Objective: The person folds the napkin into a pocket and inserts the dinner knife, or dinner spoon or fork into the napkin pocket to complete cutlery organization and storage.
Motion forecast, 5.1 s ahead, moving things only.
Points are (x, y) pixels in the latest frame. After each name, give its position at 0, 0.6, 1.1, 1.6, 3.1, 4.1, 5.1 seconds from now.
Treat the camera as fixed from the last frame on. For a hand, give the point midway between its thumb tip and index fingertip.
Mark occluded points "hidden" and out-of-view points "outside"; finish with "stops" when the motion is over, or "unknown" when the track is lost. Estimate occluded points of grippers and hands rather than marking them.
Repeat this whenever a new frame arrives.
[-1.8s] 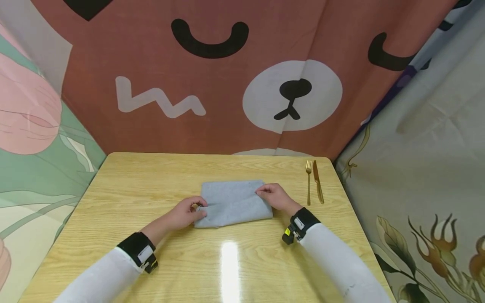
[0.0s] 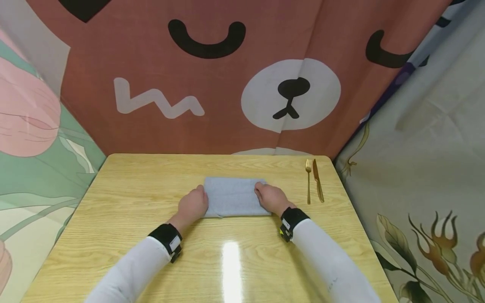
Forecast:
left hand: (205, 195) (209, 195) (208, 193) (209, 194) (213, 188) (207, 198) (206, 177)
right hand: (259, 193) (263, 195) (263, 190) (263, 191) (264, 193) (261, 200) (266, 176)

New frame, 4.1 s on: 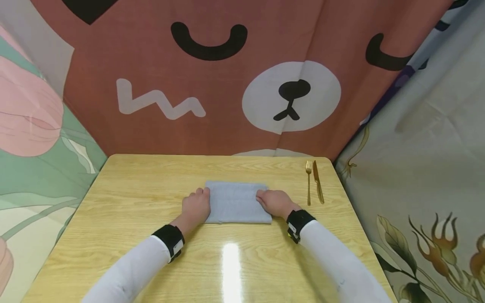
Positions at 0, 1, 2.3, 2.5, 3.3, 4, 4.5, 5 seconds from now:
blue-gray cloth napkin: (235, 202) (234, 202) (234, 203) (234, 202) (234, 203) (233, 206) (233, 211) (233, 212)
left hand: (208, 198) (207, 177) (214, 184) (213, 185) (212, 187) (208, 193) (206, 202) (205, 213)
right hand: (262, 200) (267, 177) (264, 190) (265, 191) (264, 192) (265, 197) (266, 204) (266, 215)

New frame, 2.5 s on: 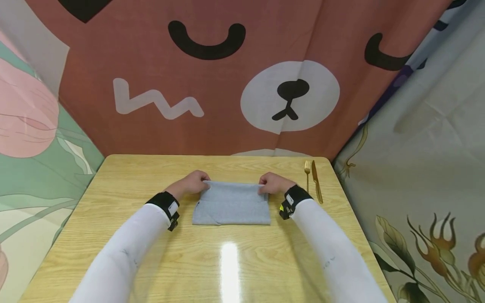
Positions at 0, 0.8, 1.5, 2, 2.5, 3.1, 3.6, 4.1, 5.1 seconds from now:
blue-gray cloth napkin: (233, 203) (232, 204) (232, 207) (231, 212) stops
left hand: (211, 186) (210, 188) (206, 193) (204, 203) (203, 214) (202, 222) (203, 224) (202, 224) (197, 226)
right hand: (263, 191) (263, 192) (264, 197) (265, 205) (265, 215) (264, 224) (263, 226) (250, 226) (248, 228)

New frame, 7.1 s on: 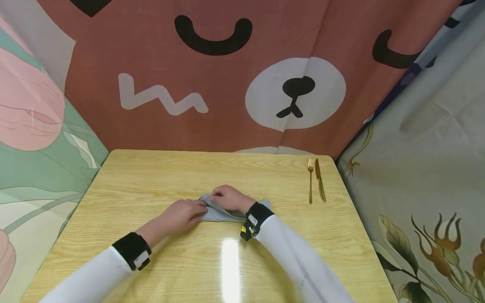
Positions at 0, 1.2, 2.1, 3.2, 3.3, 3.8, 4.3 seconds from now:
right hand: (212, 201) (206, 204) (206, 211) (214, 215) (215, 219) (218, 228) (216, 226)

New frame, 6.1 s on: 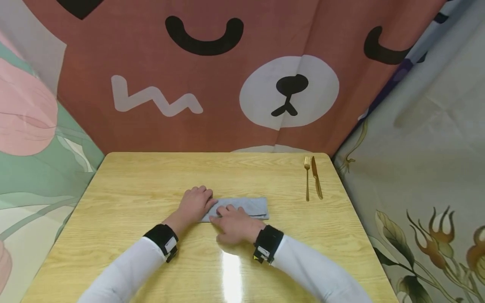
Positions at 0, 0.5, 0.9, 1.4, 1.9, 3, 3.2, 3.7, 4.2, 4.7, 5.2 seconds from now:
blue-gray cloth napkin: (230, 209) (230, 209) (230, 209) (230, 209) (230, 209) (229, 210) (229, 210) (229, 211) (229, 205) (226, 197) (225, 205)
left hand: (214, 201) (215, 201) (215, 200) (215, 201) (214, 202) (204, 208) (203, 209) (203, 210) (204, 205) (202, 202) (201, 210)
right hand: (214, 228) (213, 229) (213, 229) (216, 227) (217, 224) (253, 199) (253, 202) (255, 209) (256, 203) (256, 197) (254, 208)

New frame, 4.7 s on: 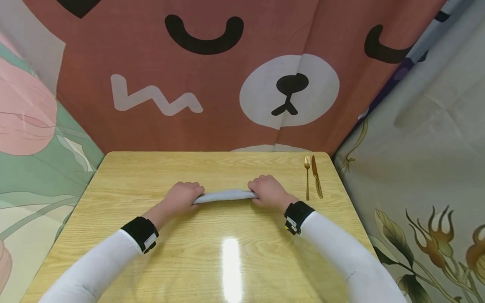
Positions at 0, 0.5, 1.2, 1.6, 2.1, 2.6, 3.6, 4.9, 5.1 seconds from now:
blue-gray cloth napkin: (226, 196) (225, 204) (225, 208) (227, 209) stops
left hand: (202, 201) (201, 209) (195, 214) (204, 203) (204, 205) (206, 219) (222, 239) (232, 244) (232, 244)
right hand: (256, 196) (254, 208) (253, 217) (252, 224) (249, 225) (252, 211) (232, 191) stops

